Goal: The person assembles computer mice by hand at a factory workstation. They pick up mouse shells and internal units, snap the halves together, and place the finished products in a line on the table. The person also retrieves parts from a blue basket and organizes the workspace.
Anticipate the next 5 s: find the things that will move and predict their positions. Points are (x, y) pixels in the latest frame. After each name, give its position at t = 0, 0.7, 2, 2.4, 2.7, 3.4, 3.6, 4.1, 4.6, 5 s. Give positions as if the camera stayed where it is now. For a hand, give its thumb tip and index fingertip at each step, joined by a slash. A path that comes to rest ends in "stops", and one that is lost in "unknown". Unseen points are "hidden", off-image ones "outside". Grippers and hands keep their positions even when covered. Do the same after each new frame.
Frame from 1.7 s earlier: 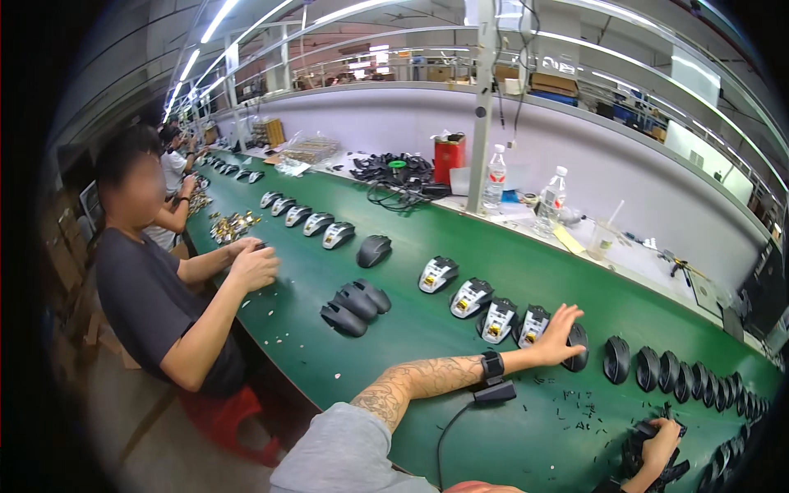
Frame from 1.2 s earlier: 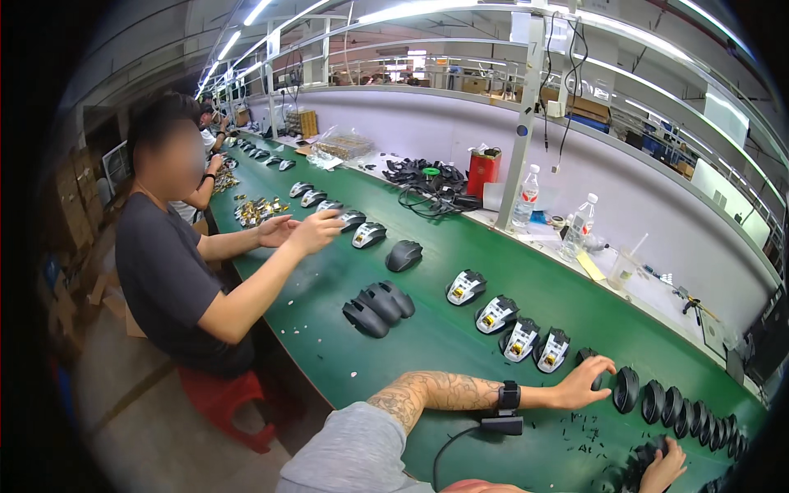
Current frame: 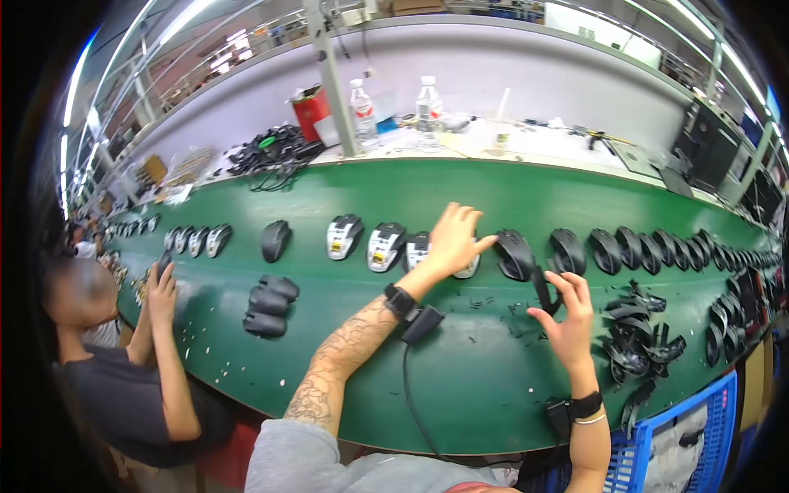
mouse body with silver insert: (467, 259) (473, 253) (522, 281) (510, 281) (506, 279) (513, 283) (510, 278) (504, 270) (531, 257) (531, 257)
black mouse top cover: (542, 288) (536, 284) (532, 280) (516, 279) (513, 274) (517, 278) (514, 273) (508, 266) (532, 255) (532, 255)
black mouse top cover: hidden hidden hidden hidden hidden hidden hidden (624, 309) (566, 279) (556, 293)
left hand: (495, 243)/(477, 218) (484, 255)/(454, 224) (523, 274)/(521, 260) (530, 291)/(510, 260) (527, 283)/(510, 253) (516, 266)/(519, 270) (507, 254)/(512, 261) (515, 255)/(508, 256) (547, 281)/(547, 269) (551, 286)/(545, 284)
right hand: (535, 310)/(554, 274) (528, 313)/(540, 280) (522, 306)/(553, 275) (514, 312)/(542, 275) (546, 294)/(531, 298) (565, 283)/(566, 286) (619, 303)/(624, 285) (633, 307)/(631, 300) (580, 291)/(581, 264) (553, 299)/(562, 268)

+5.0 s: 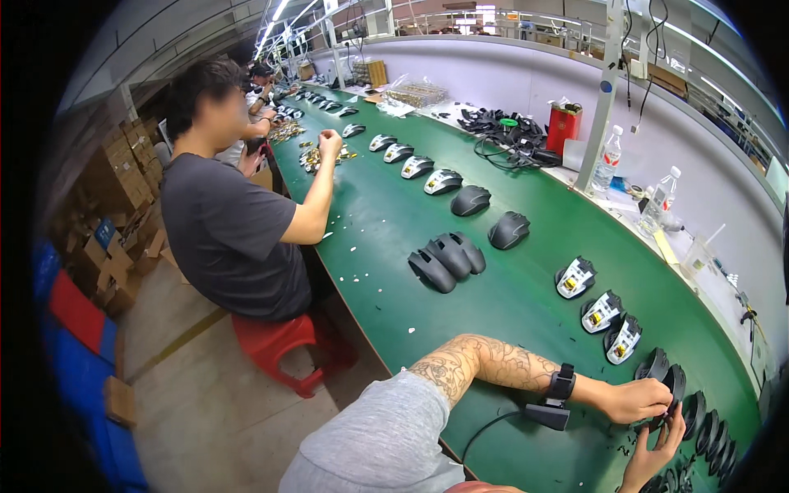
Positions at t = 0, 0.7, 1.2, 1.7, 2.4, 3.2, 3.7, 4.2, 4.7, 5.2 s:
mouse body with silver insert: (623, 339) (635, 336) (640, 355) (655, 361) (658, 397) (657, 392) (651, 398) (648, 399) (650, 361) (665, 374)
black mouse top cover: (660, 419) (664, 414) (660, 416) (665, 412) (668, 401) (658, 392) (653, 398) (650, 398) (650, 361) (665, 373)
left hand: (662, 411)/(658, 406) (627, 364)/(631, 317) (620, 378)/(642, 343) (661, 361)/(658, 356) (655, 360)/(658, 386) (648, 393)/(651, 367) (648, 388)/(645, 379) (646, 379)/(641, 386) (652, 349)/(649, 329) (644, 385)/(656, 362)
right hand: (653, 423)/(678, 403) (651, 428)/(669, 415) (646, 433)/(666, 415) (646, 430)/(675, 408) (630, 421)/(664, 409) (650, 416)/(638, 411) (651, 416)/(631, 421) (653, 439)/(673, 432) (657, 477)/(666, 468) (661, 473)/(674, 465)

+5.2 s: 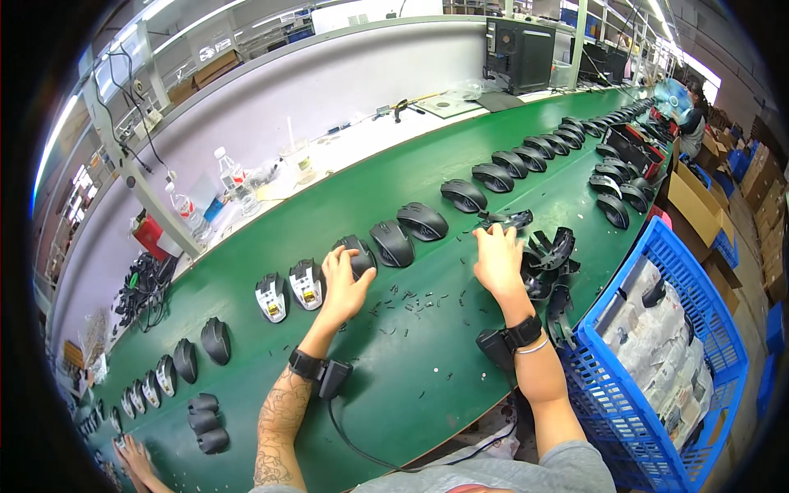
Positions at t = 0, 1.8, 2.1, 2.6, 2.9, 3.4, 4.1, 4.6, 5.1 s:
mouse body with silver insert: (356, 256) (329, 255) stops
mouse body with silver insert: (306, 283) (306, 283) (306, 283) (306, 283) (336, 268) (351, 283) stops
black mouse top cover: (359, 254) (322, 254) stops
left hand: (370, 273)/(355, 253) (370, 264)/(376, 267) (371, 264)/(376, 269) (340, 272)/(308, 248) (348, 264)/(327, 246) (365, 304)/(350, 259) (367, 311)/(338, 251) (368, 314)/(338, 252) (372, 310)/(329, 253)
right hand: (485, 256)/(483, 238) (397, 296)/(393, 252) (395, 299)/(385, 257) (399, 288)/(389, 262) (399, 288)/(391, 260) (400, 290)/(391, 254) (401, 293)/(390, 258) stops

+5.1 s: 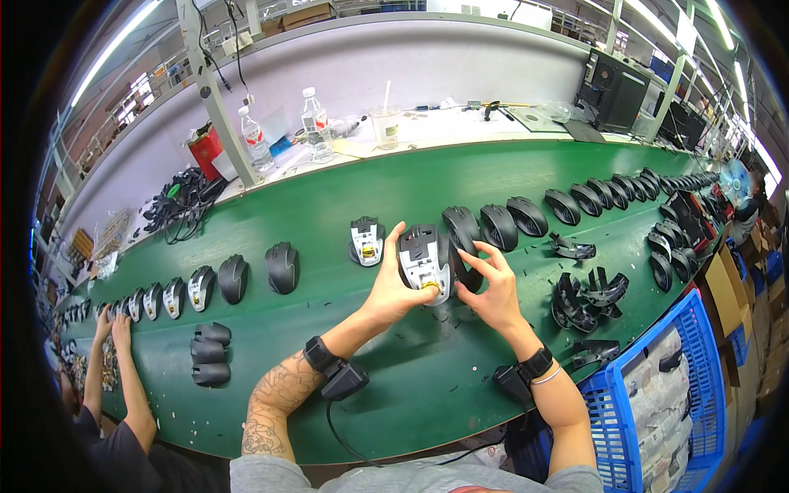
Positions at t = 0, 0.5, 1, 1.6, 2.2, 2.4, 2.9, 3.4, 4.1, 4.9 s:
mouse body with silver insert: (424, 264) (423, 263) (422, 262) (417, 269) (413, 276) (413, 270) (448, 265) (487, 247) (483, 226) (483, 226)
black mouse top cover: (464, 260) (464, 261) (455, 264) (443, 268) (420, 269) (420, 262) (458, 260) (495, 243) (486, 223) (486, 223)
black mouse top cover: (572, 248) (572, 248) (572, 248) (572, 248) (572, 248) (572, 248) (572, 248) (572, 248) (493, 238) (471, 240)
left hand: (436, 292)/(406, 224) (438, 287)/(403, 224) (436, 292)/(403, 221) (403, 253)/(421, 250) (438, 282)/(413, 257) (426, 272)/(402, 249) (413, 243)/(423, 242) (451, 226)/(460, 232) (475, 229)/(477, 219) (461, 216)/(458, 227)

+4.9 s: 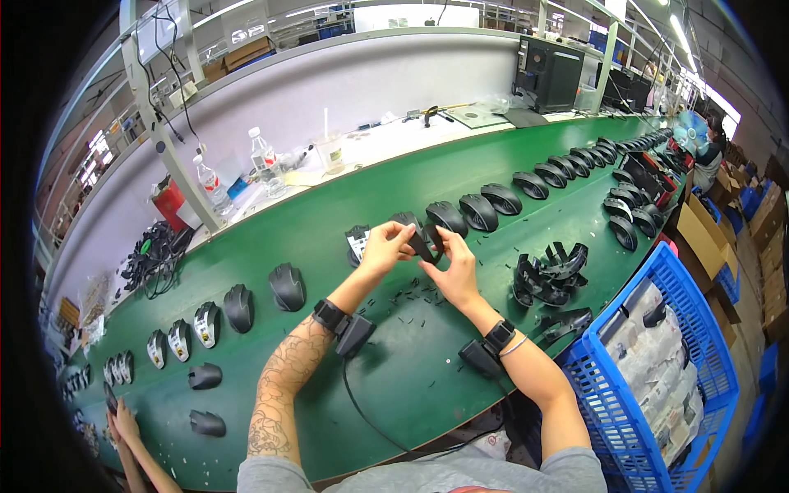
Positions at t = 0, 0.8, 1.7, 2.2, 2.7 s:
mouse body with silver insert: (359, 245) (385, 249) (399, 258) (385, 259) (392, 262)
black mouse top cover: (424, 243) (427, 239) (407, 256) (389, 254) (391, 259)
left hand: (409, 223)/(410, 233) (374, 235)/(380, 235) (379, 249)/(387, 242) (395, 260)/(371, 241) (375, 248)/(381, 242)
right hand: (425, 260)/(435, 230) (432, 255)/(440, 230) (407, 280)/(418, 242) (413, 263)/(409, 255) (421, 260)/(413, 269)

